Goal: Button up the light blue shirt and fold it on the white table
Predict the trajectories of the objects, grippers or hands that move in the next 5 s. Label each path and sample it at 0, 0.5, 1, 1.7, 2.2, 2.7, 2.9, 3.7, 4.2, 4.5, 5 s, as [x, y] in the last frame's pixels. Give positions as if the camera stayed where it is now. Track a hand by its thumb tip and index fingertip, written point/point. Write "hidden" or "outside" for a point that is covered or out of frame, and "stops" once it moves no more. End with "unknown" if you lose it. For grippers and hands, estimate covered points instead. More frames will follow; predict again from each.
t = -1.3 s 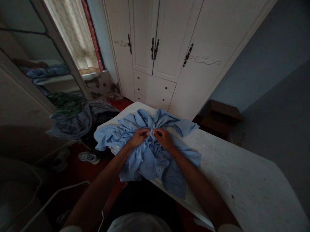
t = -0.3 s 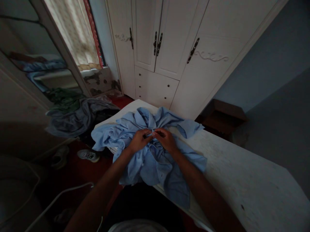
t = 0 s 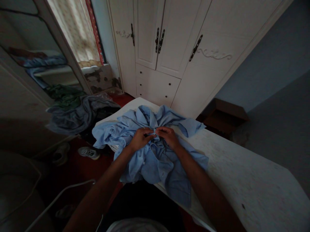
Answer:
left hand: [157, 135]/[155, 137] [154, 133]/[152, 134] [147, 129]/[146, 118] [150, 131]/[151, 130] [150, 132]/[149, 132] [149, 132]/[150, 133] [150, 131]/[150, 132] [150, 130]/[149, 132] stops
right hand: [156, 132]/[155, 132] [159, 128]/[158, 130] [163, 128]/[162, 130] [151, 133]/[150, 128] [152, 129]/[153, 129] [151, 129]/[153, 131] [152, 128]/[153, 131] [151, 129]/[152, 129] [152, 126]/[151, 128] [153, 127]/[152, 129] [150, 128]/[149, 129]

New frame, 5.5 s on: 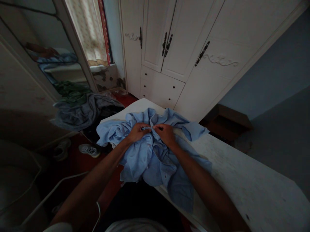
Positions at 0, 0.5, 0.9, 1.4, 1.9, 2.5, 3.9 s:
left hand: [151, 130]/[152, 131] [151, 128]/[151, 129] [151, 125]/[150, 129] [151, 125]/[151, 130] [151, 124]/[150, 128] [151, 126]/[149, 131] [143, 123]/[144, 127]

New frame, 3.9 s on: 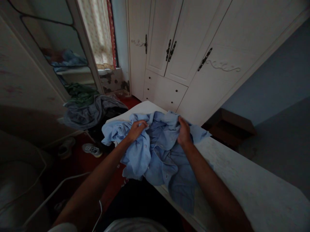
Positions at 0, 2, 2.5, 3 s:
light blue shirt: [156, 148] [131, 54] hidden hidden
left hand: [147, 124]/[147, 128] outside unknown

